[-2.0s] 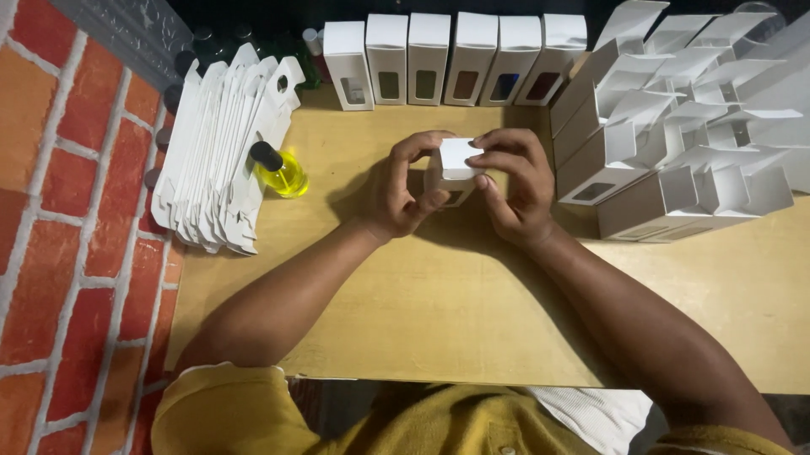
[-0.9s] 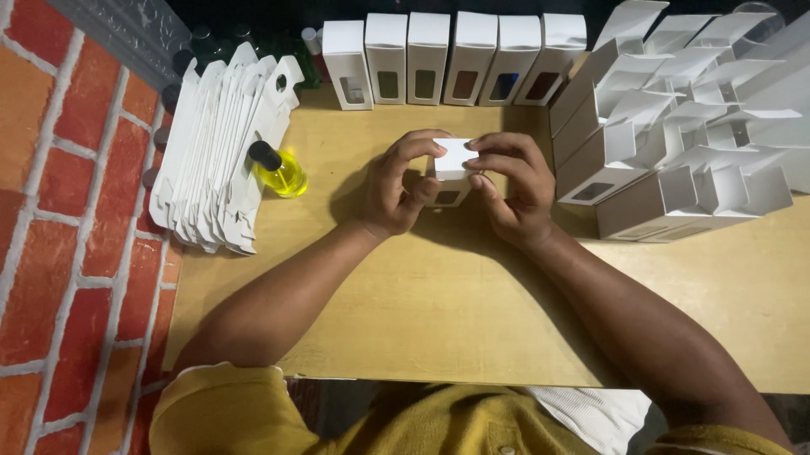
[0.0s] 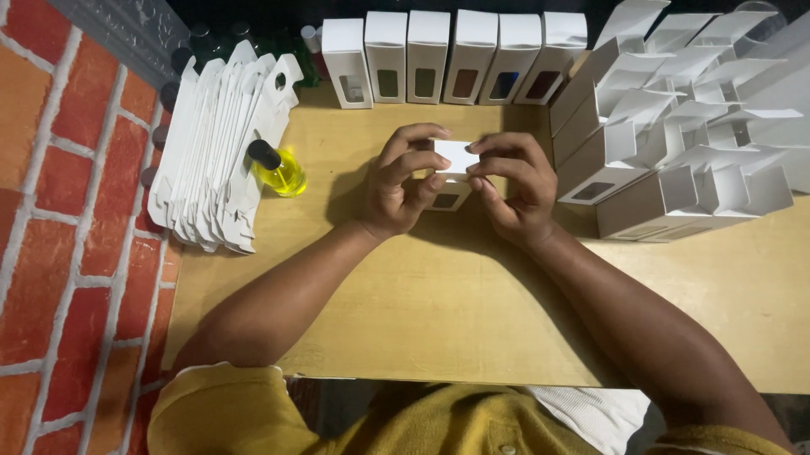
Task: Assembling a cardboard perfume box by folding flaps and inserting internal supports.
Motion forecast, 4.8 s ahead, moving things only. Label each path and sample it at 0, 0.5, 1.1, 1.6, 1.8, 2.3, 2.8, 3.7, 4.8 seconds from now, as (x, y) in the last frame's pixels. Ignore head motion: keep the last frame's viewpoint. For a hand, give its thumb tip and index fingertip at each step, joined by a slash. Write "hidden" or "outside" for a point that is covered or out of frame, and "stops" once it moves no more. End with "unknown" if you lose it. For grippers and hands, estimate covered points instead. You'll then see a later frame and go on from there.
white cardboard perfume box with window: (452, 173) (450, 173) (449, 173) (449, 172) (449, 172) (447, 172) (448, 168) (458, 170) (483, 137)
left hand: (438, 176)/(446, 167) (439, 181)/(445, 168) (442, 180)/(444, 173) (443, 181)/(443, 171) (445, 185)/(443, 172) (431, 191)/(441, 175) (448, 180)/(442, 163) (461, 198)/(444, 149) (468, 182)/(452, 134)
right hand: (478, 178)/(473, 171) (462, 187)/(466, 170) (458, 181)/(463, 171) (457, 182)/(462, 172) (458, 182)/(461, 172) (458, 182)/(459, 173) (455, 180)/(471, 135) (459, 202)/(451, 158) (498, 153)/(540, 97)

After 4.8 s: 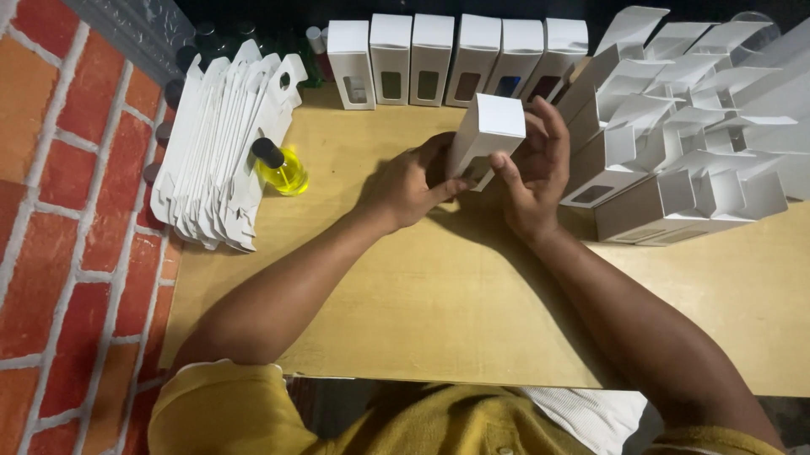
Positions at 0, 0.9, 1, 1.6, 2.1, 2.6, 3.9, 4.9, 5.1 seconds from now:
white cardboard perfume box with window: (487, 139) (474, 130) (468, 136) (455, 156) (442, 170) (445, 171) (455, 164) (453, 160) (447, 139)
left hand: (472, 182)/(456, 135) (460, 179)/(445, 125) (461, 187)/(441, 128) (458, 184)/(452, 150) (457, 183)/(442, 125) (443, 176)/(459, 152) (464, 187)/(441, 122) (455, 177)/(451, 146) (448, 163)/(415, 110)
right hand: (501, 154)/(543, 100) (461, 173)/(503, 133) (459, 176)/(503, 138) (441, 194)/(464, 154) (437, 207)/(465, 169) (440, 208)/(466, 171) (452, 192)/(474, 140) (449, 184)/(476, 120) (458, 173)/(492, 108)

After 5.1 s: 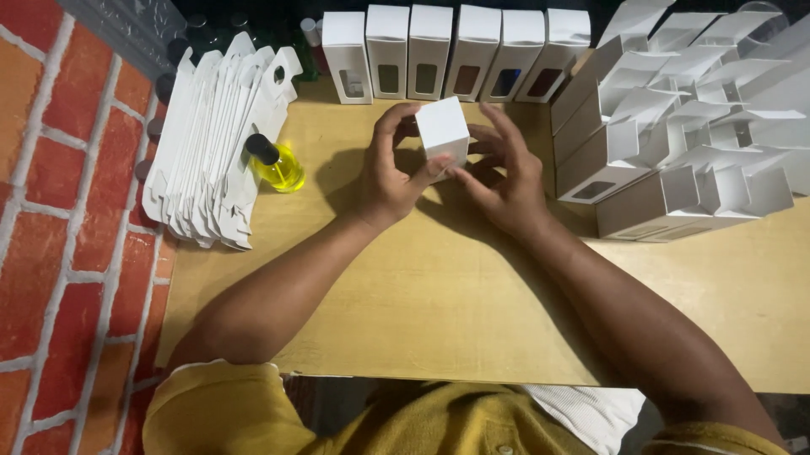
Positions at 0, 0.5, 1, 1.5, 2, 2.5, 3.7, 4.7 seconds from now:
white cardboard perfume box with window: (444, 134) (453, 152) (447, 147) (443, 134) (437, 149) (450, 165) (438, 143) (516, 124)
left hand: (445, 159)/(411, 104) (430, 169)/(432, 113) (458, 187)/(430, 118) (414, 140)/(400, 129) (451, 181)/(436, 137) (453, 191)/(441, 131) (439, 156)/(419, 93) (474, 255)/(443, 229)
right hand: (456, 169)/(491, 102) (448, 182)/(466, 128) (442, 178)/(468, 134) (439, 182)/(478, 120) (431, 185)/(459, 125) (463, 177)/(465, 135) (446, 172)/(457, 127) (542, 149)/(535, 119)

